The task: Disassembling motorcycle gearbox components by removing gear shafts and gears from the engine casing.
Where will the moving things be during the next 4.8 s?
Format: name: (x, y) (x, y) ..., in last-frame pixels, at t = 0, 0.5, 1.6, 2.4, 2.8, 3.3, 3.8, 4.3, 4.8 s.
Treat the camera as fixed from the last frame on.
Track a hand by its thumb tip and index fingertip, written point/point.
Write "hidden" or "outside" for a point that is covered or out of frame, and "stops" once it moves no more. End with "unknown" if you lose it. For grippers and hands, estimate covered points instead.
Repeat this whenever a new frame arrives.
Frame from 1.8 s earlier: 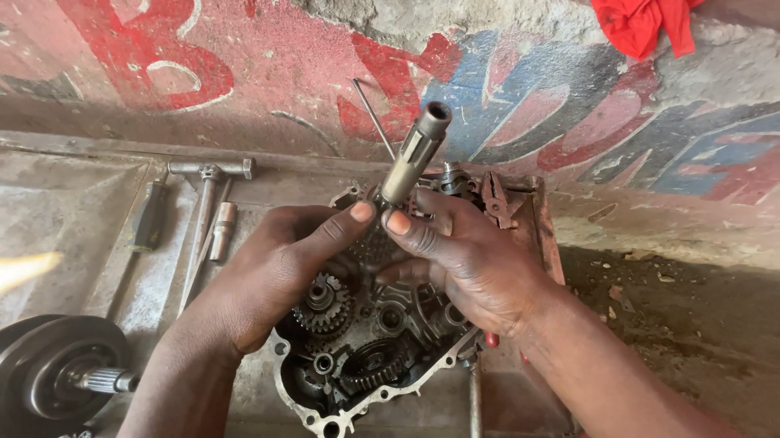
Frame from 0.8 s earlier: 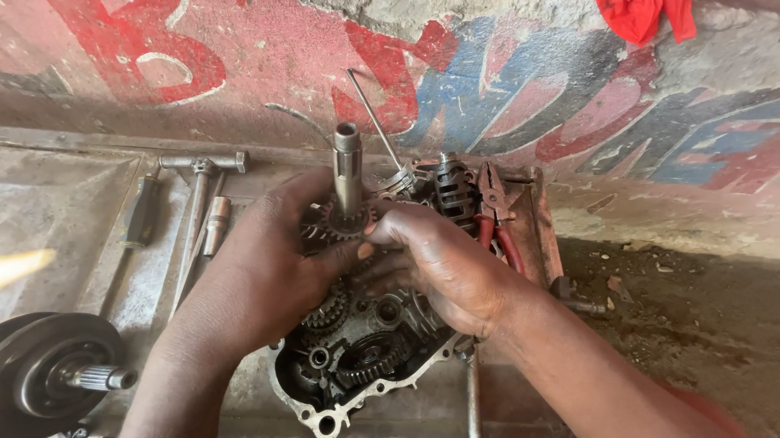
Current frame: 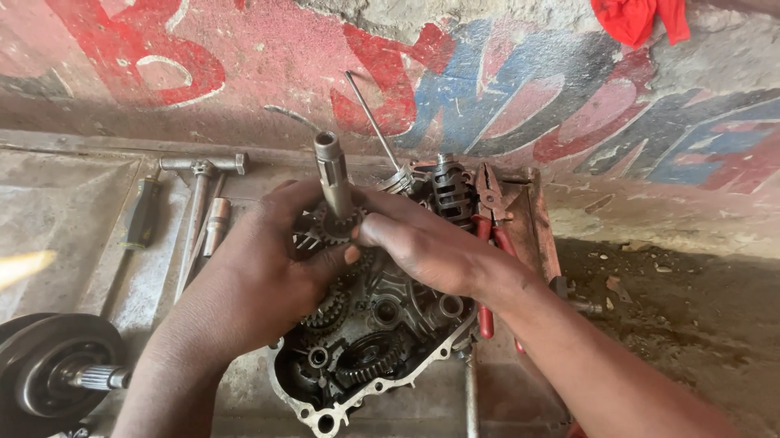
steel transmission shaft with gears: (340, 219) (332, 215) (297, 196) (270, 183) (274, 183) (266, 183) (269, 181) (264, 181) (277, 185)
left hand: (356, 250)/(372, 214) (350, 241)/(362, 197) (323, 214)/(303, 190) (282, 183)/(274, 164) (280, 183)/(273, 173) (275, 177)/(270, 178) (279, 178)/(276, 166) (271, 173)/(272, 170) (286, 191)/(269, 167)
right hand: (356, 230)/(311, 217) (349, 227)/(330, 218) (400, 229)/(384, 220) (386, 242)/(387, 198) (384, 224)/(397, 188) (361, 234)/(374, 186) (367, 235)/(378, 178) (362, 237)/(366, 186) (370, 242)/(376, 184)

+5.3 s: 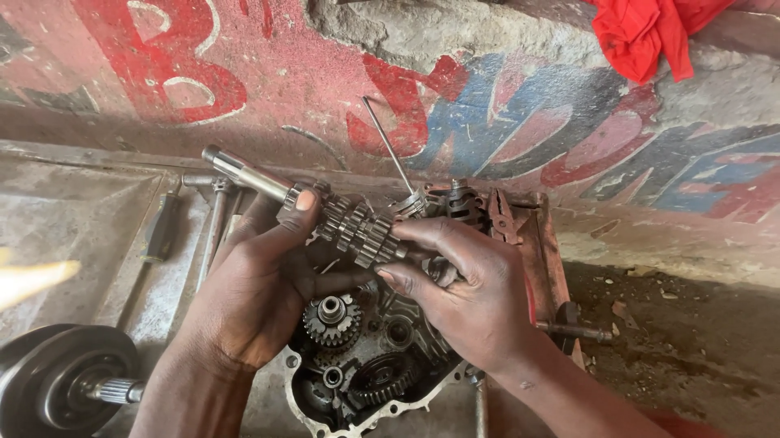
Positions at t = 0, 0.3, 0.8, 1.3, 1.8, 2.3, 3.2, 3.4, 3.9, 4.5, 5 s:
steel transmission shaft with gears: (305, 204) (305, 198) (307, 198) (308, 201) (290, 199) (276, 198) (286, 204) (290, 206) (342, 222) (428, 260) (432, 254)
left hand: (316, 205)/(320, 188) (333, 203)/(324, 182) (350, 245)/(333, 177) (357, 236)/(339, 174) (335, 238)/(318, 181) (322, 241)/(311, 180) (329, 243)/(313, 190) (330, 245)/(314, 191) (367, 272)/(376, 211) (359, 272)/(395, 211) (377, 245)/(385, 186)
right hand: (379, 273)/(394, 228) (373, 271)/(386, 208) (377, 267)/(386, 205) (371, 267)/(380, 199) (390, 258)/(386, 201) (405, 319)/(392, 314) (386, 348)/(364, 302) (387, 317)/(372, 289) (386, 242)/(375, 200) (402, 223)/(385, 236) (446, 189)/(400, 230)

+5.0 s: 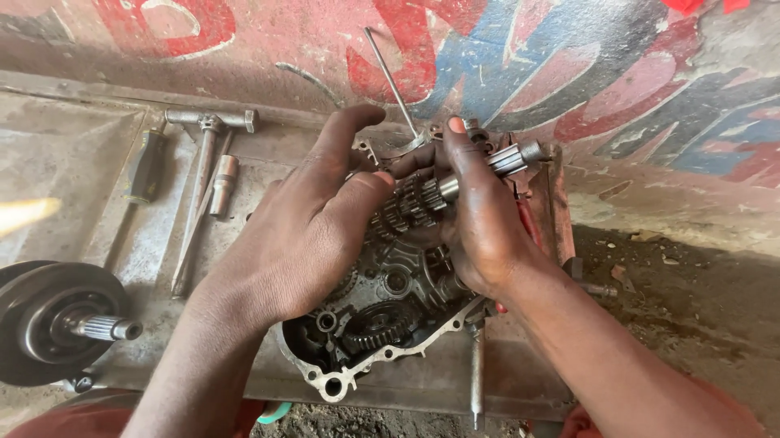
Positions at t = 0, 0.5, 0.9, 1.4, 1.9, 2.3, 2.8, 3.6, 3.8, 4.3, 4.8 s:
steel transmission shaft with gears: (436, 195) (421, 189) (399, 191) (381, 152) (381, 174) (372, 185) (373, 180) (354, 194) (337, 187) (351, 201) (362, 201)
left hand: (375, 177)/(387, 117) (383, 148)/(371, 131) (361, 141)/(359, 151) (399, 171)/(402, 110) (372, 174)/(391, 127) (352, 180)/(363, 156) (374, 183)/(370, 125) (359, 208)/(357, 193) (353, 192)/(345, 179) (362, 209)/(368, 196) (368, 212)/(391, 170)
right hand: (455, 122)/(402, 170) (380, 202)/(397, 178) (368, 202)/(380, 190) (354, 190)/(356, 131) (357, 183)/(362, 164) (351, 198)/(367, 186) (369, 260)/(364, 119) (390, 249)/(344, 157) (388, 244)/(345, 155) (372, 259)/(339, 150) (374, 259)/(352, 177)

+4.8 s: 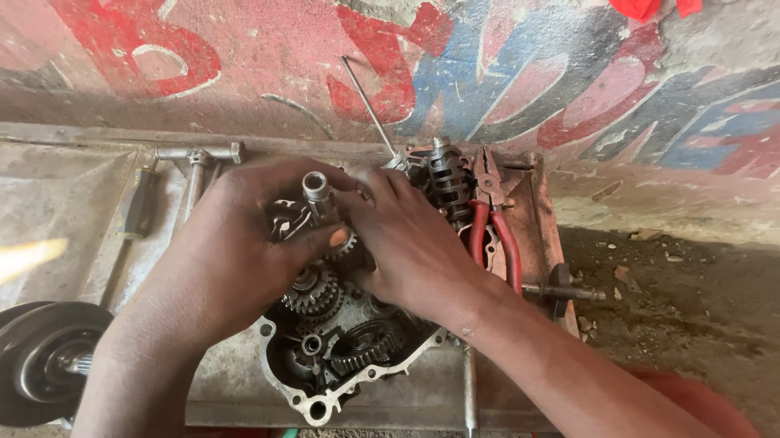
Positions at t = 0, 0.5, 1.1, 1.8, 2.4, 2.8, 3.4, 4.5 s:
steel transmission shaft with gears: (330, 225) (327, 213) (309, 211) (319, 219) (321, 219) (324, 217) (325, 227) (332, 233)
left hand: (338, 235)/(356, 194) (362, 219)/(304, 225) (346, 199)/(301, 215) (326, 225)/(333, 214) (337, 222)/(333, 213) (341, 227)/(307, 224) (334, 237)/(339, 230) (317, 313)/(308, 242)
right hand: (355, 279)/(328, 201) (411, 205)/(376, 150) (340, 283)/(343, 194) (394, 272)/(366, 282) (372, 341)/(357, 340) (398, 269)/(379, 278) (367, 247)/(337, 231) (333, 266)/(323, 212)

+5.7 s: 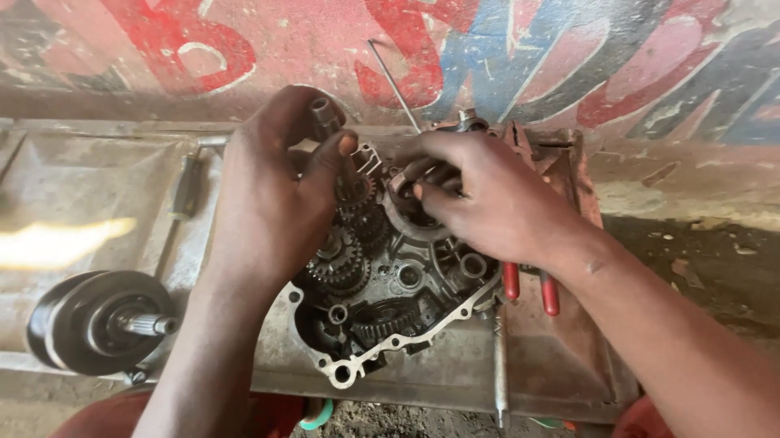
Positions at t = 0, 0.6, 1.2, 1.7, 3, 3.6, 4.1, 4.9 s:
steel transmission shaft with gears: (350, 187) (350, 201) (356, 213) (372, 204) (353, 182) (340, 164) (356, 172) (374, 163)
left hand: (342, 136)/(338, 134) (339, 165)/(357, 140) (352, 189)/(374, 179) (367, 184)/(371, 165) (375, 178)/(343, 190) (362, 145)/(341, 170) (386, 155)/(355, 183) (413, 147)/(383, 184)
right hand: (419, 201)/(389, 164) (429, 242)/(395, 224) (397, 250)/(369, 177) (385, 232)/(371, 199) (392, 222)/(378, 215) (433, 154)/(384, 195) (434, 152)/(378, 218) (444, 161)/(376, 214)

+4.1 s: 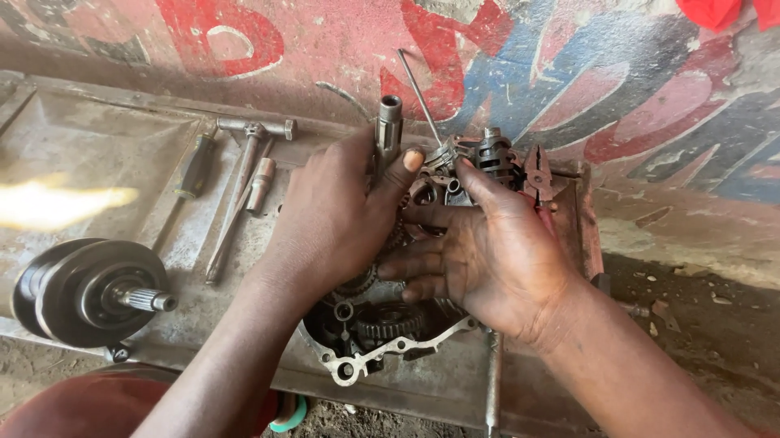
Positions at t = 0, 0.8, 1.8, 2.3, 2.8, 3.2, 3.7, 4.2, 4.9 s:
steel transmission shaft with gears: (384, 170) (405, 163) (342, 119) (341, 137) (334, 132) (298, 135) (292, 132) (283, 128) (313, 138)
small dark steel gear: hidden hidden hidden hidden hidden hidden hidden (433, 174) (415, 178)
left hand: (417, 157)/(380, 181) (446, 152)/(410, 185) (282, 48)/(344, 102) (273, 75)/(334, 113) (267, 71)/(337, 91) (230, 74)/(306, 93) (220, 71)/(305, 86) (209, 72)/(294, 82) (244, 79)/(320, 82)
right hand: (460, 161)/(397, 218) (472, 170)/(398, 214) (462, 179)/(430, 161) (428, 203)/(434, 143) (423, 186)/(441, 122) (395, 244)/(401, 238) (411, 273)/(398, 267) (421, 202)/(434, 176) (399, 207)/(410, 157)

